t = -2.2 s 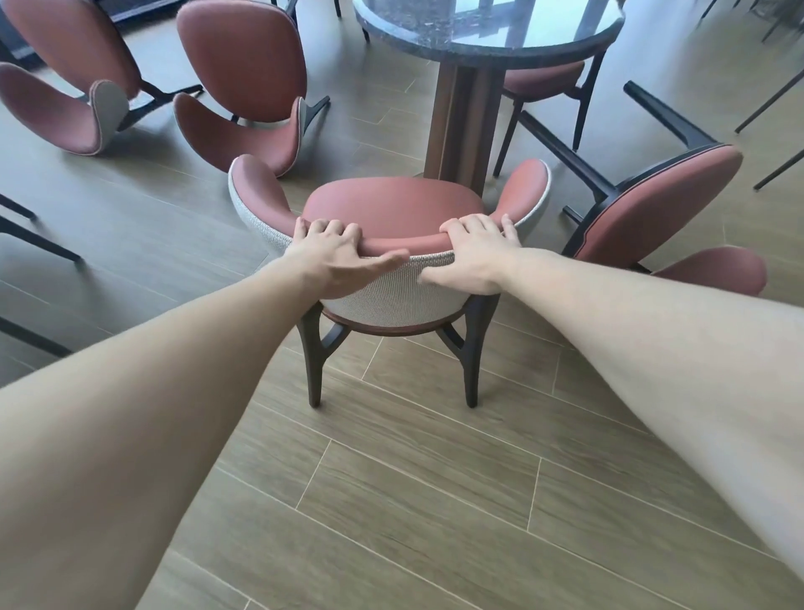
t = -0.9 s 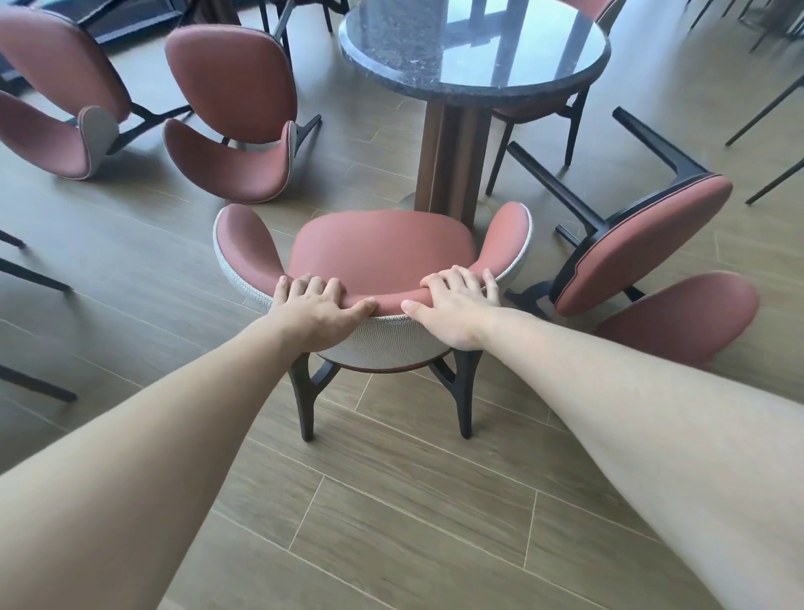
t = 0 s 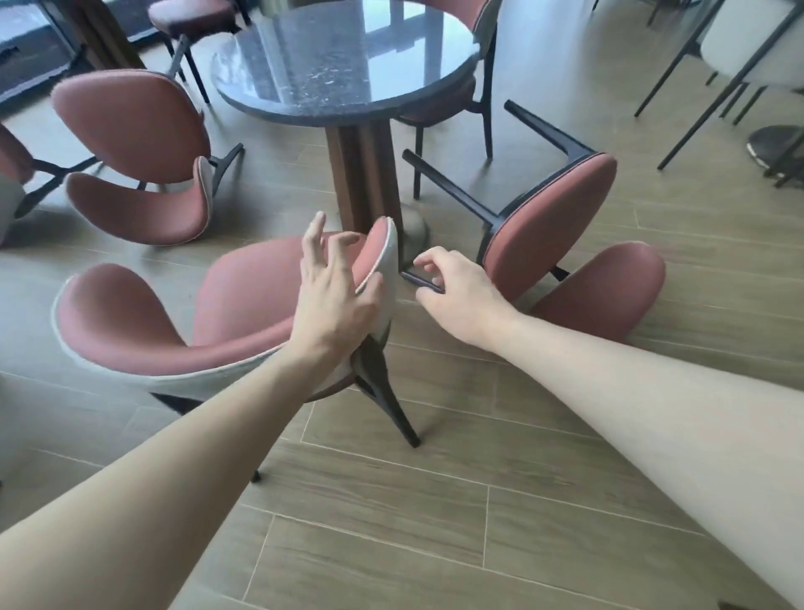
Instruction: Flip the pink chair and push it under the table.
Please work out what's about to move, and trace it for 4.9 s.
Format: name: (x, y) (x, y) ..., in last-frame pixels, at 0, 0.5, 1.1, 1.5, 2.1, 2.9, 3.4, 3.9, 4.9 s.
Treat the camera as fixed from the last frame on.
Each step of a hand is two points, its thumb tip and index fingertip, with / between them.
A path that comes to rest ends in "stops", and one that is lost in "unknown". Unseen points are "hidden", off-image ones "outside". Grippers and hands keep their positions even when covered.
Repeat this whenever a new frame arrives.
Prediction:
pink chair with curved backrest: (555, 241) (555, 241) (555, 241) (555, 241) (555, 241) (555, 241) (567, 308) (576, 279) (659, 138)
left hand: (374, 276)/(356, 238) (660, 273)/(642, 235) (634, 228)/(620, 225) (612, 223)/(615, 231) (597, 242)/(606, 248) (572, 350)/(578, 384) (567, 356)/(560, 383) (574, 339)/(570, 361) (655, 239)/(665, 273)
right hand: (419, 290)/(413, 264) (727, 259)/(702, 250) (681, 204)/(670, 207) (643, 224)/(638, 223) (637, 251)/(634, 254) (609, 318)/(613, 328) (607, 314)/(609, 334) (619, 293)/(620, 312) (708, 194)/(715, 211)

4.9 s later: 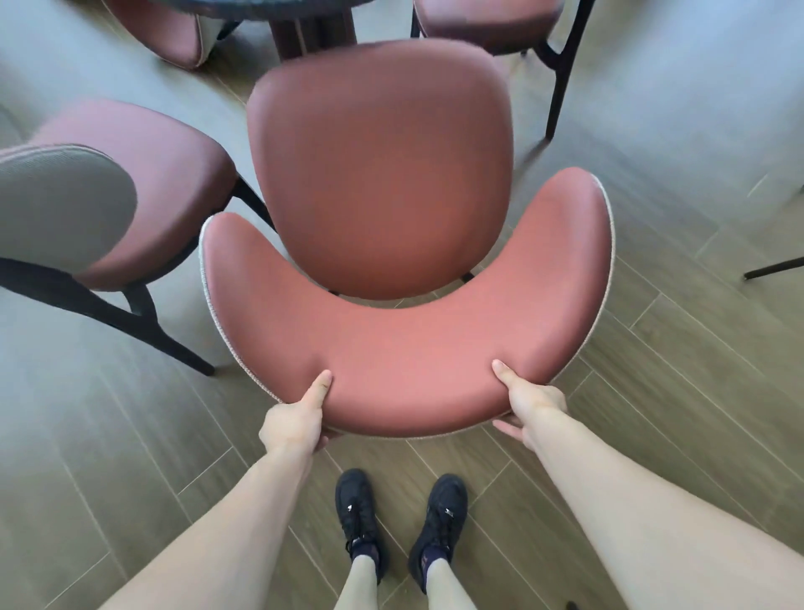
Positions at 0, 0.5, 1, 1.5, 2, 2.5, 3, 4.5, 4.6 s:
pink chair with curved backrest: (116, 208) (116, 208) (116, 208) (116, 208) (116, 208) (116, 208) (116, 208) (116, 208) outside
pink chair with curved backrest: (392, 245) (382, 247) (381, 196) (377, 188) (384, 201) (388, 205) (388, 213) stops
left hand: (325, 367)/(316, 410) (300, 352)/(290, 393) (306, 241)/(279, 234) (299, 215)/(321, 183) (290, 226)/(322, 209) (269, 239)/(320, 169) outside outside outside
right hand: (490, 361)/(514, 385) (510, 318)/(553, 328) (404, 294)/(427, 226) (435, 225)/(412, 181) (450, 220)/(431, 207) (446, 227)/(414, 195) (89, 141)/(110, 100) outside outside

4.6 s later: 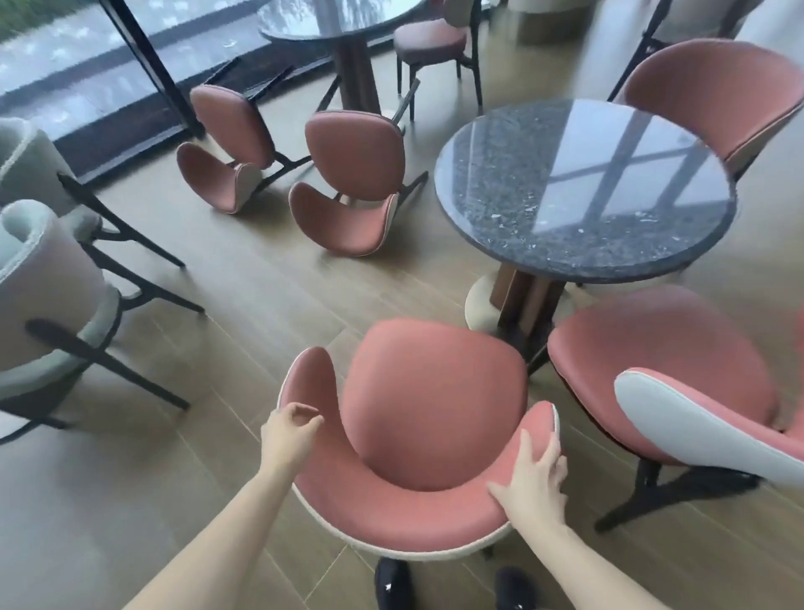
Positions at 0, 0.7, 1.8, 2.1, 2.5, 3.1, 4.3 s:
pink chair with curved backrest: (425, 438) (410, 444) (438, 421) (425, 406) (422, 399) (418, 388) (418, 388)
left hand: (318, 421)/(321, 416) (313, 418)/(311, 398) (354, 401)/(349, 383) (341, 373)/(338, 357) (332, 359)/(332, 343) (481, 387)/(474, 362) outside/(773, 417)
right hand: (490, 485)/(523, 433) (509, 463)/(530, 425) (556, 419)/(566, 388) (532, 413)/(548, 385) (522, 413)/(537, 384) (583, 434)/(597, 412) outside

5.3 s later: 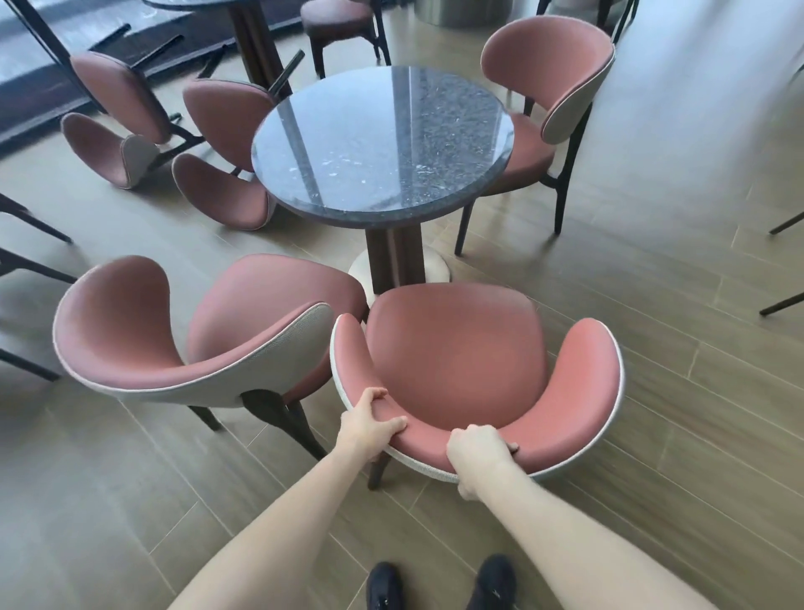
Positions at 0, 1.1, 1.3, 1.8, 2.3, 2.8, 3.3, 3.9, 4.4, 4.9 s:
pink chair with curved backrest: (462, 377) (462, 393) (462, 390) (464, 390) (464, 389) (468, 385) (465, 389) (464, 387) (476, 384) (483, 383)
left hand: (403, 418)/(387, 393) (380, 385)/(340, 375) (379, 384)/(340, 374) (384, 382)/(345, 373) (381, 383)/(341, 375) (385, 380)/(348, 372) (382, 381)/(345, 369) (386, 388)/(348, 348) (425, 443)/(425, 431) (404, 368)/(425, 360)
right hand: (464, 482)/(467, 457) (567, 423)/(589, 385) (568, 423)/(590, 385) (569, 416)/(595, 378) (572, 411)/(599, 379) (578, 405)/(602, 373) (573, 412)/(599, 380) (575, 411)/(599, 378) (556, 433)/(577, 407) (456, 398)/(457, 390)

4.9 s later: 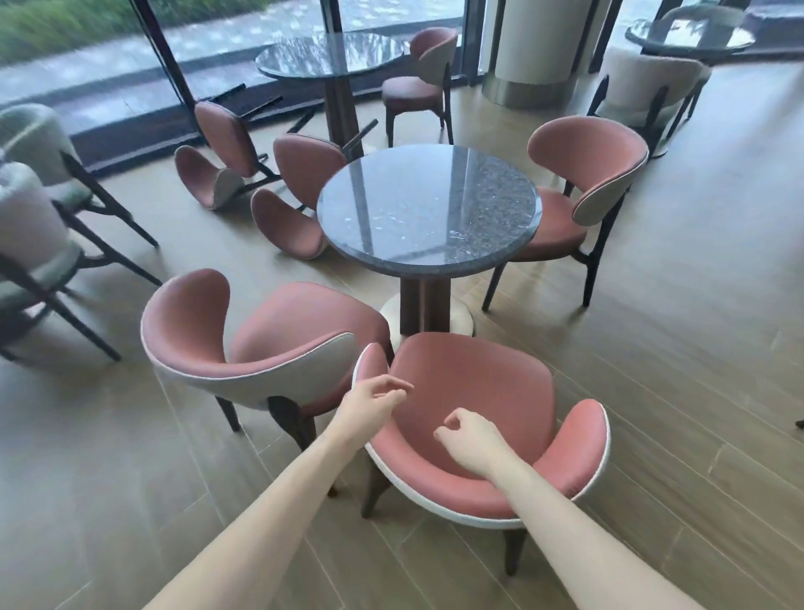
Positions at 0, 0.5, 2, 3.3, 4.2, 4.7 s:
left hand: (394, 393)/(412, 390) (114, 354)/(127, 345) outside (137, 73)/(150, 84) (214, 121)/(231, 135) (242, 181)/(255, 195)
right hand: (434, 426)/(438, 423) (180, 378)/(183, 367) outside (180, 102)/(181, 99) (248, 138)/(253, 143) (271, 198)/(275, 203)

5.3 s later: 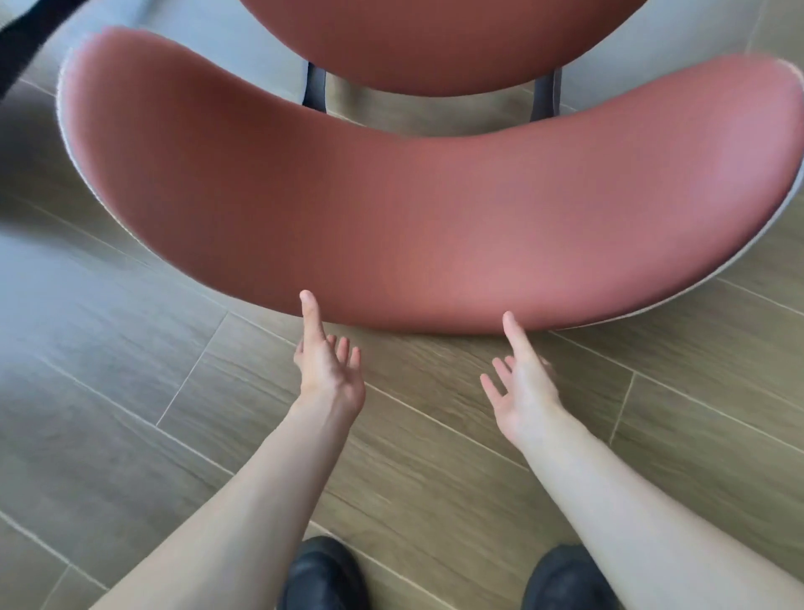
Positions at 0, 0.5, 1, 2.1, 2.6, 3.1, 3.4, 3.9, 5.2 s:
left hand: (311, 290)/(317, 328) (316, 265)/(311, 286) (318, 264)/(314, 291) unknown
right hand: (500, 311)/(520, 340) (505, 277)/(510, 299) (526, 273)/(534, 299) unknown

